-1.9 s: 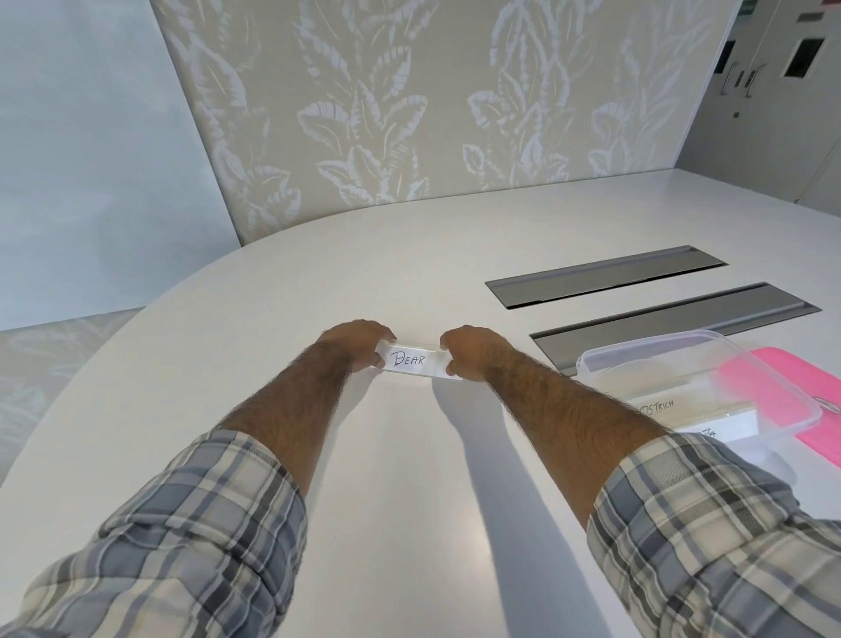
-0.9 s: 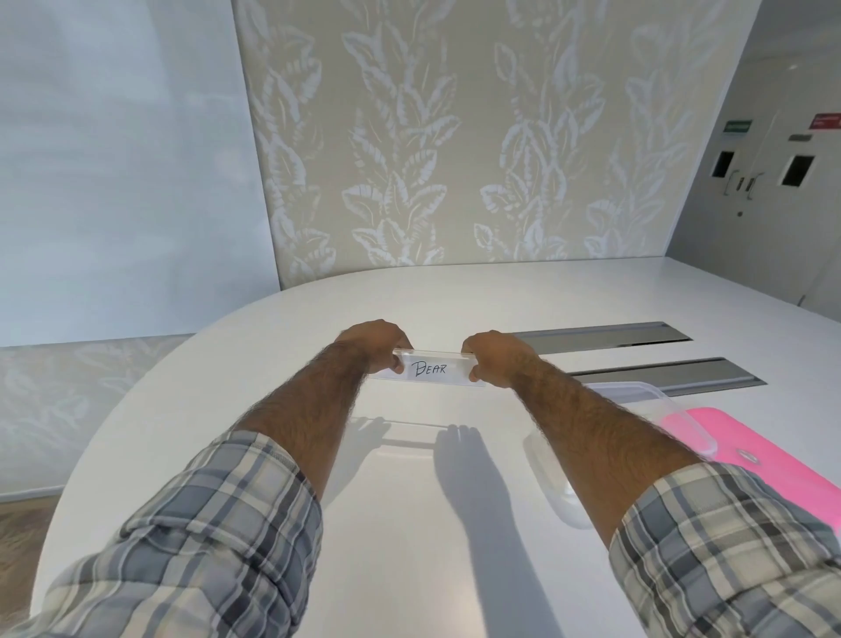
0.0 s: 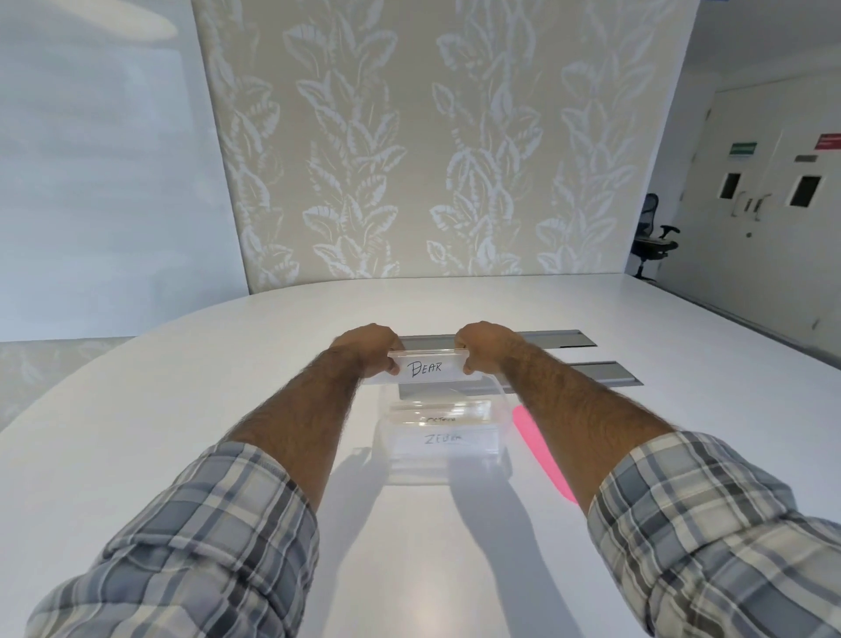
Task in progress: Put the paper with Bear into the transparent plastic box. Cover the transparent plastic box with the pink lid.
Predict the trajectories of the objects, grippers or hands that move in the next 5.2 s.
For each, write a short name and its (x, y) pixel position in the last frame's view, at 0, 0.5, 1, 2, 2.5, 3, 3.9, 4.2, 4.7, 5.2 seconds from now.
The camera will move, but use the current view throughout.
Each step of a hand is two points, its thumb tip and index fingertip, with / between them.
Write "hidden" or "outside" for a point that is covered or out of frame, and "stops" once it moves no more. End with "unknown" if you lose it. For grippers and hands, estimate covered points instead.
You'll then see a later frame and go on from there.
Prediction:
paper label reading Bear: (424, 368) (451, 399) (451, 414) (451, 433) (449, 438) stops
pink plastic lid: (541, 447) (541, 447) (541, 447) (541, 447) (541, 447) (541, 447) (541, 447) (541, 447) (541, 447) (574, 449)
left hand: (395, 372)/(404, 353) (417, 399)/(424, 380) (417, 412)/(428, 399) (412, 420)/(422, 418) (411, 419)/(421, 415) (433, 367)/(417, 383) (467, 353)/(447, 321) (521, 373)/(502, 338) (587, 404)/(568, 371) (567, 443)/(537, 430)
right hand: (471, 372)/(463, 349) (491, 396)/(483, 376) (493, 412)/(485, 393) (494, 416)/(494, 413) (493, 411)/(489, 415) (465, 382)/(474, 374) (499, 369)/(514, 332) (548, 382)/(564, 346) (612, 401)/(623, 367) (601, 436)/(614, 434)

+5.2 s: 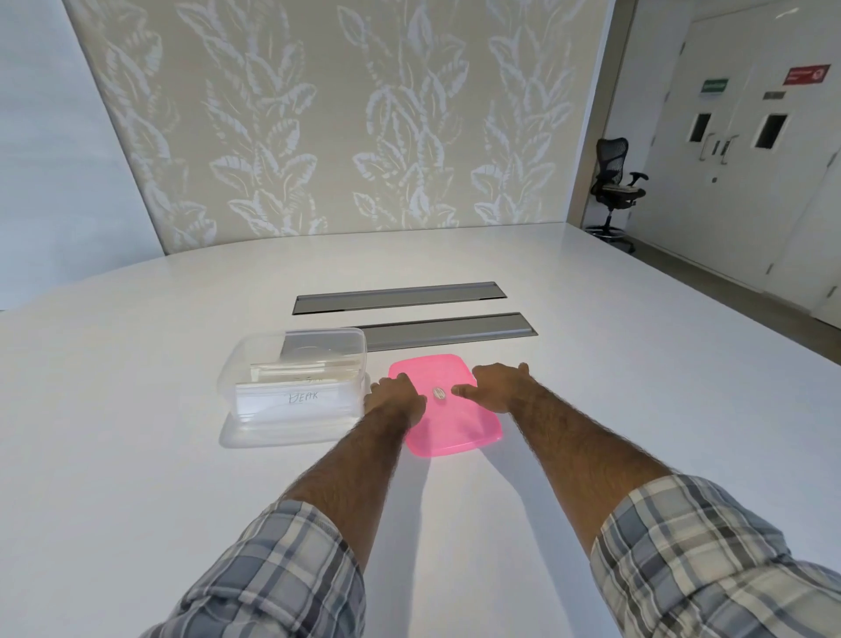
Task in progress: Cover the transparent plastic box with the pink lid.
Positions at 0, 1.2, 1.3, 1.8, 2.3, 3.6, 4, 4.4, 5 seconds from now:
pink plastic lid: (442, 401) (435, 362) (426, 343) (360, 291) (266, 275) (281, 319) (288, 336) (292, 346) (297, 352)
left hand: (421, 396)/(399, 384) (392, 364)/(392, 345) (383, 349)/(387, 332) (313, 300)/(317, 301) (235, 317)/(244, 321) (212, 313)/(209, 304) (226, 328)/(217, 322) (235, 344)/(222, 353) (242, 341)/(234, 344)
right hand: (451, 387)/(477, 385) (469, 359)/(471, 366) (463, 348)/(467, 352) (388, 287)/(395, 294) (297, 274)/(306, 277) (327, 308)/(353, 312) (329, 324)/(350, 329) (339, 334)/(356, 335) (347, 338)/(356, 342)

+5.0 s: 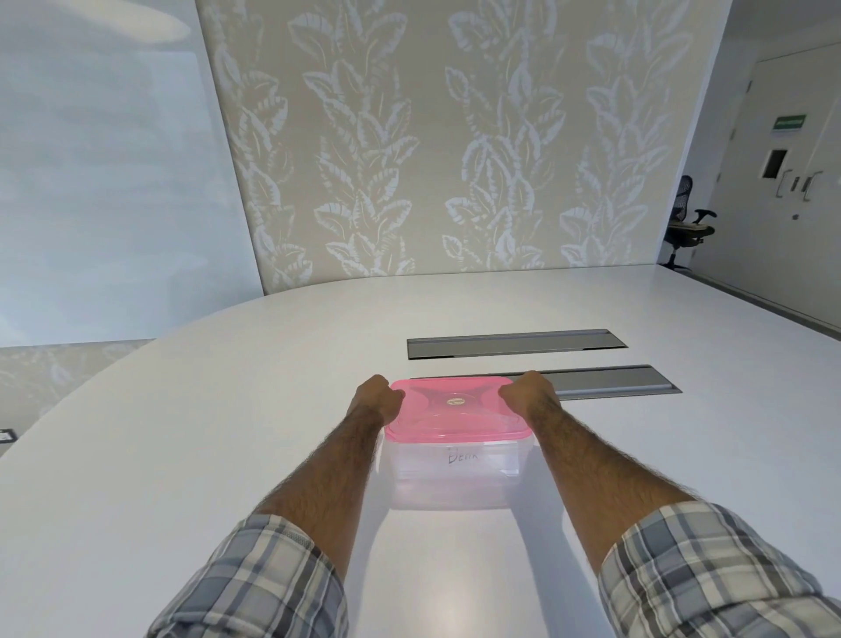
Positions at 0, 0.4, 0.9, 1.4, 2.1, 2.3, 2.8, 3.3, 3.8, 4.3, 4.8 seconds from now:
transparent plastic box: (457, 454) (457, 454) (456, 457) (457, 461) (462, 467) stops
left hand: (399, 393)/(386, 394) (411, 399)/(392, 408) (389, 400)/(386, 434) (395, 404)/(392, 436) (393, 413)/(402, 411) (388, 419)/(397, 415) (389, 405)/(386, 413) (400, 379)/(398, 392) (398, 376)/(390, 395) (395, 380)/(393, 395) (394, 377)/(390, 384)
right hand: (508, 395)/(514, 399) (507, 393)/(519, 394) (515, 399)/(522, 396) (523, 406)/(523, 410) (524, 399)/(528, 403) (520, 401)/(526, 405) (521, 392)/(524, 395) (506, 379)/(514, 389) stops

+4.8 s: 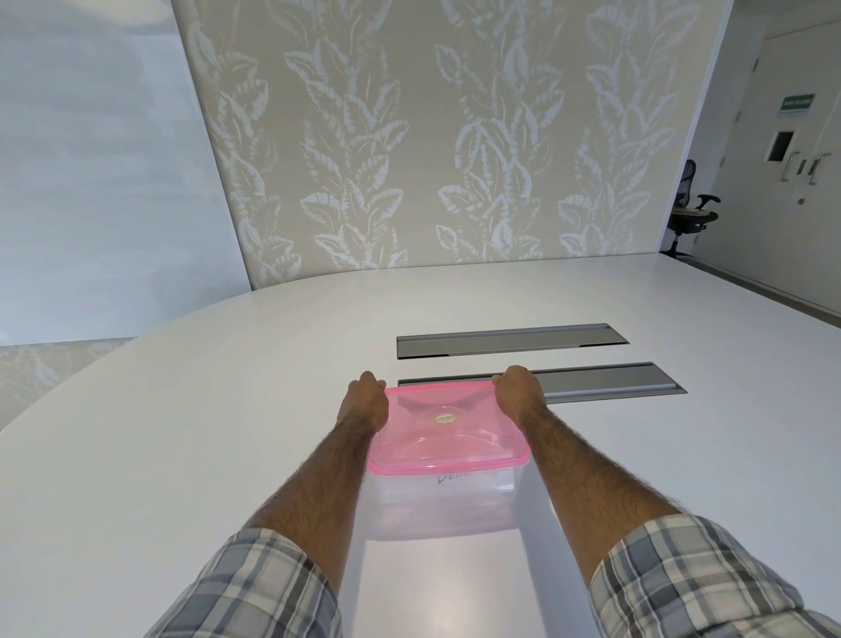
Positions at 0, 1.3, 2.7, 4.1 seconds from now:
left hand: (376, 383)/(373, 390) (388, 377)/(381, 396) (390, 377)/(372, 388) (427, 409)/(393, 388)
right hand: (501, 377)/(503, 389) (486, 365)/(495, 380) (506, 380)/(522, 401) (448, 409)/(471, 381)

